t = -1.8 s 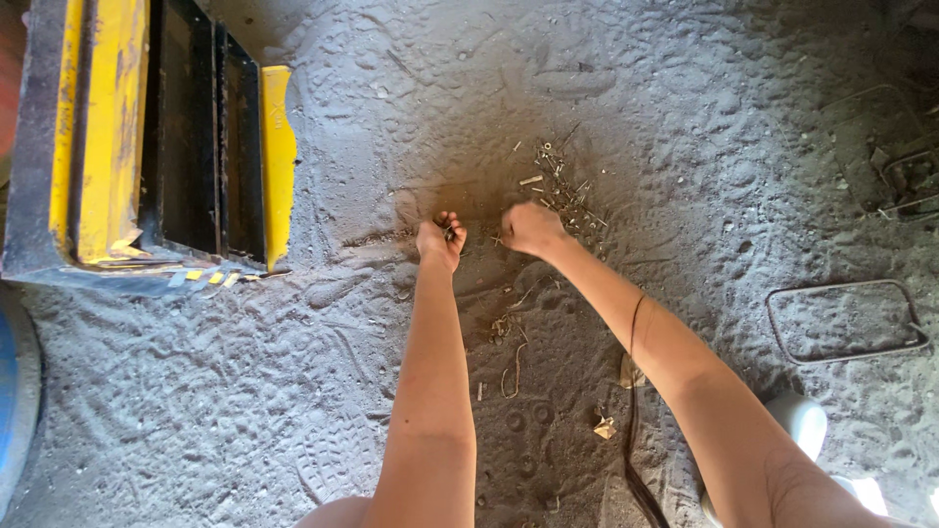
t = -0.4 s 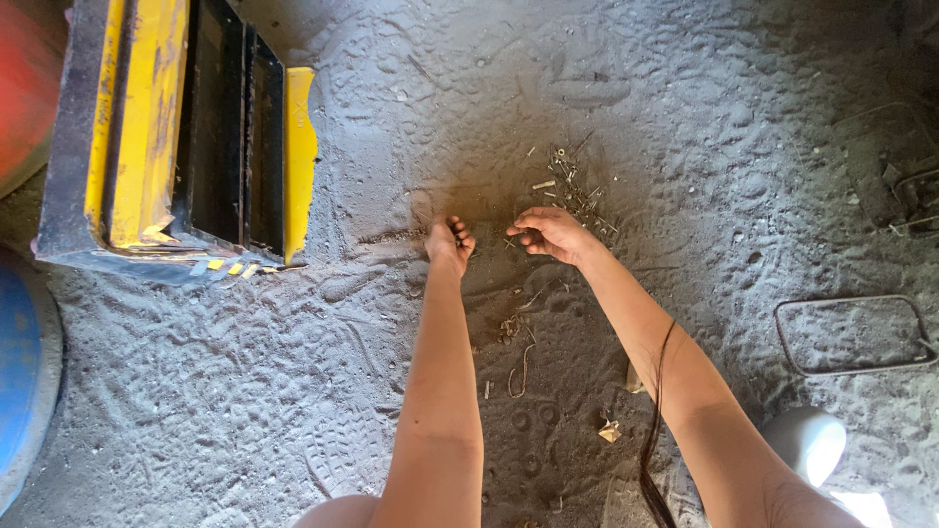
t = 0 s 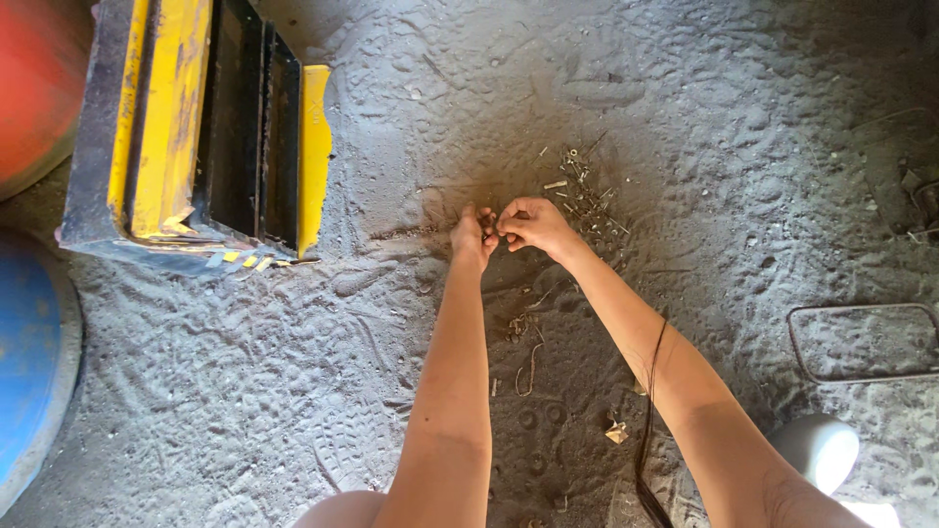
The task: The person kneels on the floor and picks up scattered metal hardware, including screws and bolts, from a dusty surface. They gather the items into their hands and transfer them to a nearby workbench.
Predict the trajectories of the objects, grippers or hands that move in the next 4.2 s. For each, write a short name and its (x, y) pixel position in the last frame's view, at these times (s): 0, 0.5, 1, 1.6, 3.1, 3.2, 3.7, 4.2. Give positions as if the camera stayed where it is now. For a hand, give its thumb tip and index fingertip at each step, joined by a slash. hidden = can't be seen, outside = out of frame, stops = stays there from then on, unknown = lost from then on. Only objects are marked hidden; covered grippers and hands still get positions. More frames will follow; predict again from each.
handful of screws and bolts: (486, 229) (441, 232) (390, 237) (386, 244) (423, 213) (432, 210) (434, 220) hidden
left hand: (472, 203)/(485, 214) (432, 206)/(437, 217) (379, 221)/(385, 229) (377, 227)/(386, 229) (436, 207)/(431, 214) (443, 208)/(432, 210) (438, 224)/(434, 221) (444, 231)/(432, 222)
right hand: (501, 225)/(502, 225) (496, 259)/(505, 251) (484, 191)/(495, 205) (448, 227)/(457, 213) (481, 208)/(481, 197) (485, 212)/(484, 202) (494, 217)/(491, 210) (497, 220)/(492, 213)

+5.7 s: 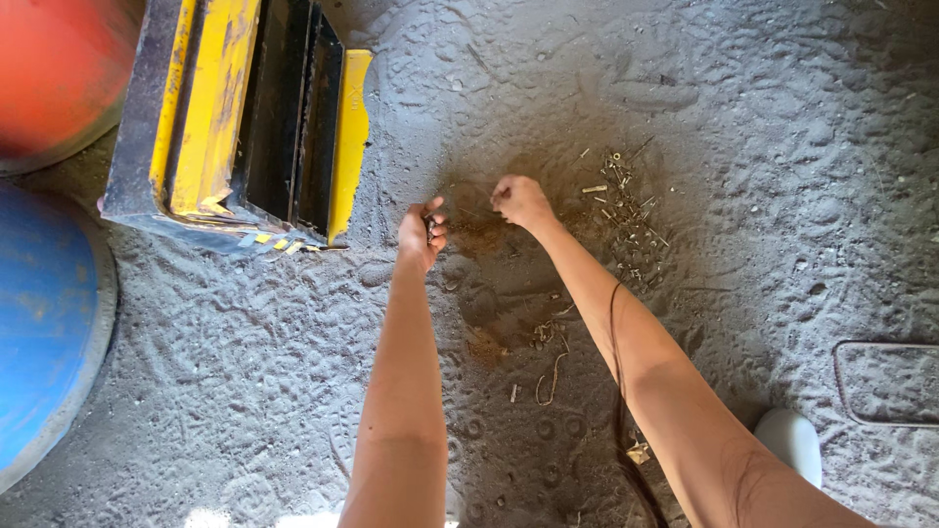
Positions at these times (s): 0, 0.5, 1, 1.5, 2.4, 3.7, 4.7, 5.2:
handful of screws and bolts: (430, 226) (439, 232) (440, 231) (434, 234) (463, 233) (465, 238) (460, 243) (504, 228)
left hand: (422, 207)/(436, 206) (430, 221)/(443, 210) (421, 212)/(440, 210) (423, 221)/(435, 217) (453, 205)/(461, 223) (454, 223)/(465, 228) (451, 226)/(462, 231) (496, 209)/(502, 215)
right hand: (494, 201)/(493, 203) (495, 198)/(497, 197) (478, 192)/(481, 192) (498, 224)/(494, 219) (474, 220)/(475, 220) (483, 236)/(480, 231) (520, 223)/(520, 223) (530, 212)/(532, 207)

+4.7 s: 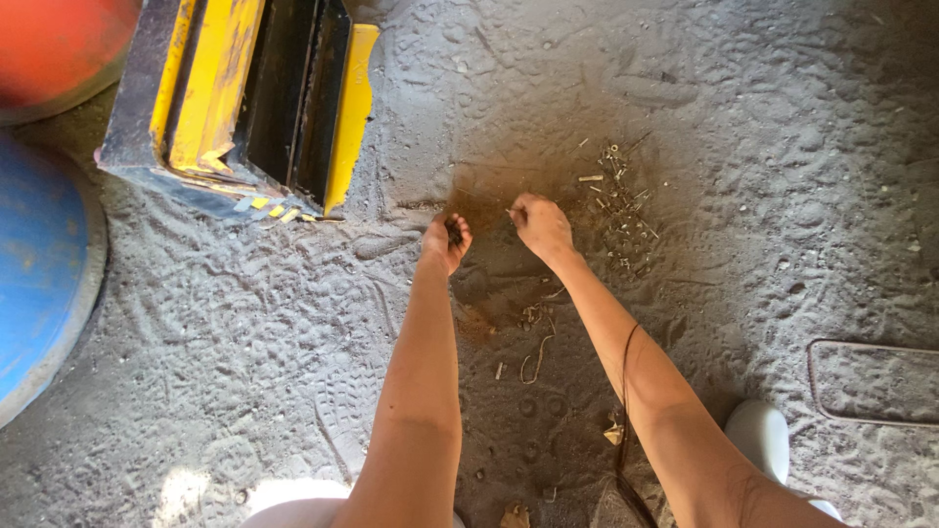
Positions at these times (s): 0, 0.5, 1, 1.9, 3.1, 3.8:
handful of screws and bolts: (453, 232) (497, 219) (530, 220) (536, 225) (528, 221) (515, 218)
thick silver bolt: (590, 177) (590, 177) (590, 177) hidden (545, 178) hidden
left hand: (445, 214)/(455, 219) (490, 200)/(496, 206) (517, 201)/(527, 208) (528, 201)/(550, 199) (515, 201)/(532, 200) (501, 199)/(517, 191)
right hand: (516, 214)/(516, 214) (528, 203)/(530, 198) (607, 219)/(613, 199) (587, 203)/(582, 198) (559, 195)/(553, 189) (553, 244)/(555, 236)

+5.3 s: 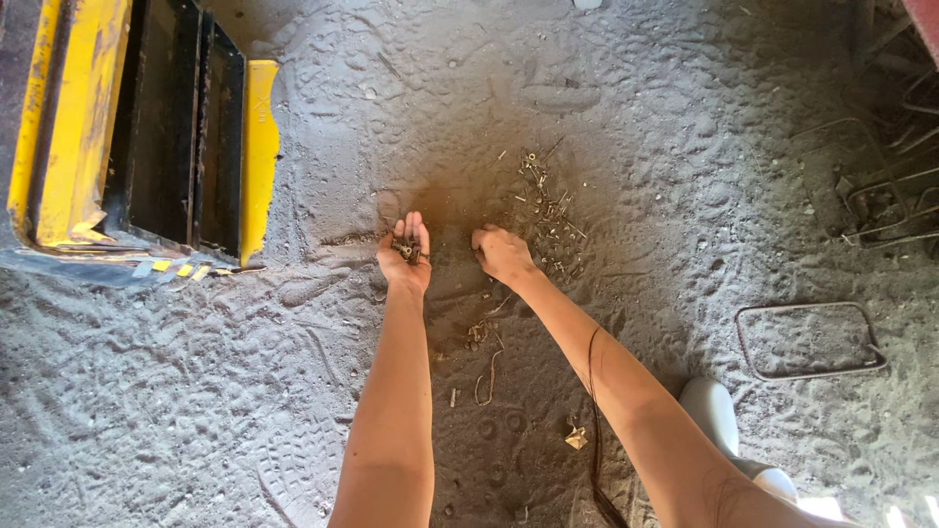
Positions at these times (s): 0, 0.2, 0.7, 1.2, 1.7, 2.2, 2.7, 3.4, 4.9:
handful of screws and bolts: (406, 249) (405, 251) (403, 254) (434, 246) (477, 229) (466, 228) (466, 226) (458, 228) (482, 238)
left hand: (388, 235)/(401, 221) (388, 237)/(399, 224) (387, 240)/(398, 225) (424, 222)/(430, 231) (474, 207)/(475, 218) (460, 209)/(465, 218) (460, 209)/(469, 214) (441, 210)/(451, 216) (469, 219)/(480, 224)
right hand: (482, 255)/(478, 245) (480, 253)/(477, 246) (444, 213)/(437, 208) (476, 222)/(471, 204) (501, 217)/(493, 216) (484, 223)/(484, 226) (481, 220)/(489, 225) (476, 217)/(471, 204) (567, 239)/(564, 230)

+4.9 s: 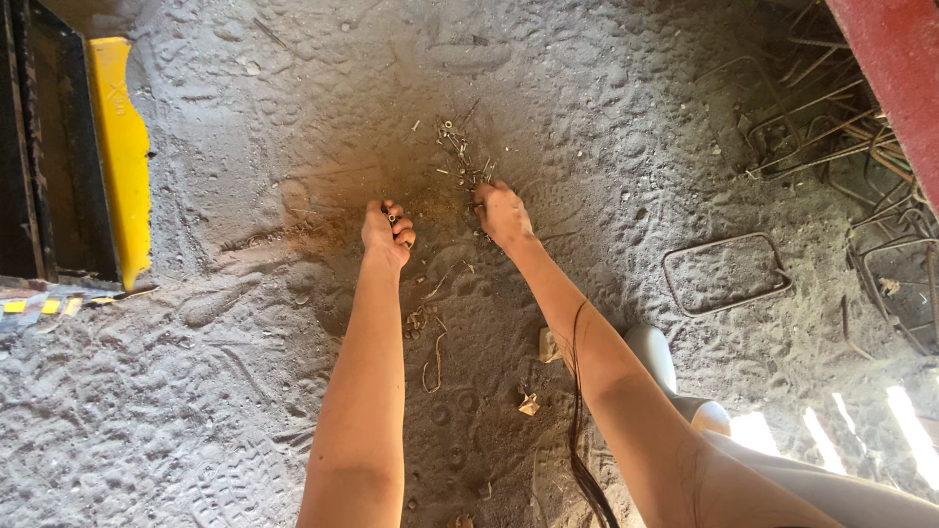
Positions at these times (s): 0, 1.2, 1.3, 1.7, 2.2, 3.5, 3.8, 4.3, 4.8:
handful of screws and bolts: (393, 221) (413, 213) (412, 215) (410, 213) (423, 215) (406, 219) (401, 214) (417, 200) (435, 203)
left hand: (375, 202)/(389, 207) (401, 199)/(411, 202) (398, 198)/(409, 202) (396, 197)/(407, 199) (409, 199)/(425, 197) (391, 202)/(406, 201) (382, 200)/(402, 194) (392, 194)/(407, 187) (416, 186)/(428, 189)
right hand: (484, 209)/(479, 200) (479, 233)/(487, 224) (479, 239)/(484, 221) (485, 230)/(483, 223) (456, 209)/(452, 203) (478, 184)/(476, 175) (437, 183)/(426, 172) (428, 195)/(409, 191) (500, 197)/(489, 191)

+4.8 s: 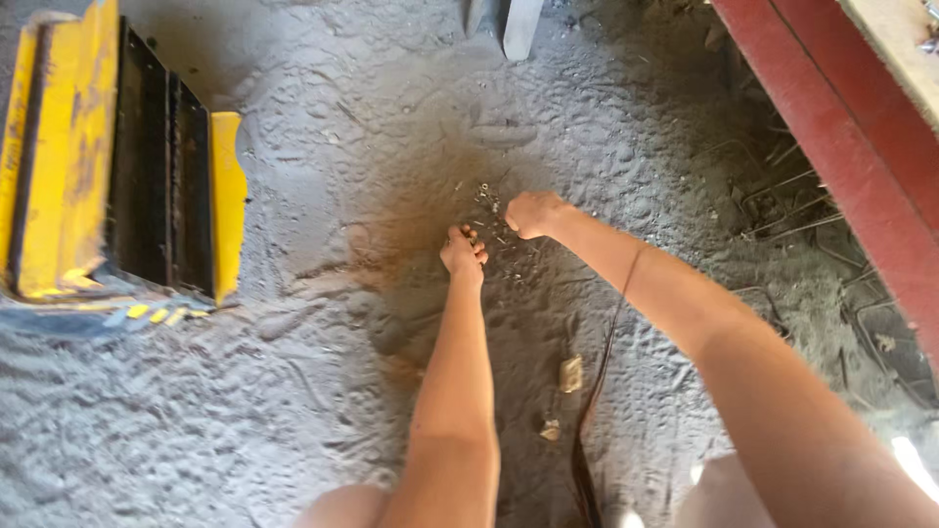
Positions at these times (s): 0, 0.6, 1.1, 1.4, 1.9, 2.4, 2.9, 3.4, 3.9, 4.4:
handful of screws and bolts: (472, 242) (445, 257) (427, 260) (427, 260) (434, 262) (439, 249) (445, 247) (447, 252) (441, 257) (442, 245)
left hand: (457, 229)/(468, 230) (437, 234)/(452, 237) (413, 241)/(427, 240) (412, 243)/(424, 240) (417, 246)/(431, 243) (417, 241)/(438, 234) (426, 233)/(443, 235) (428, 241)/(446, 239) (421, 244)/(440, 233) (421, 233)/(437, 224)
right hand: (525, 234)/(516, 230) (523, 213)/(512, 206) (479, 223)/(475, 209) (477, 227)/(473, 215) (481, 220)/(475, 218) (457, 230)/(450, 227) (496, 235)/(498, 226) (499, 231)/(497, 223) (472, 209)/(471, 209) (492, 196)/(486, 197)

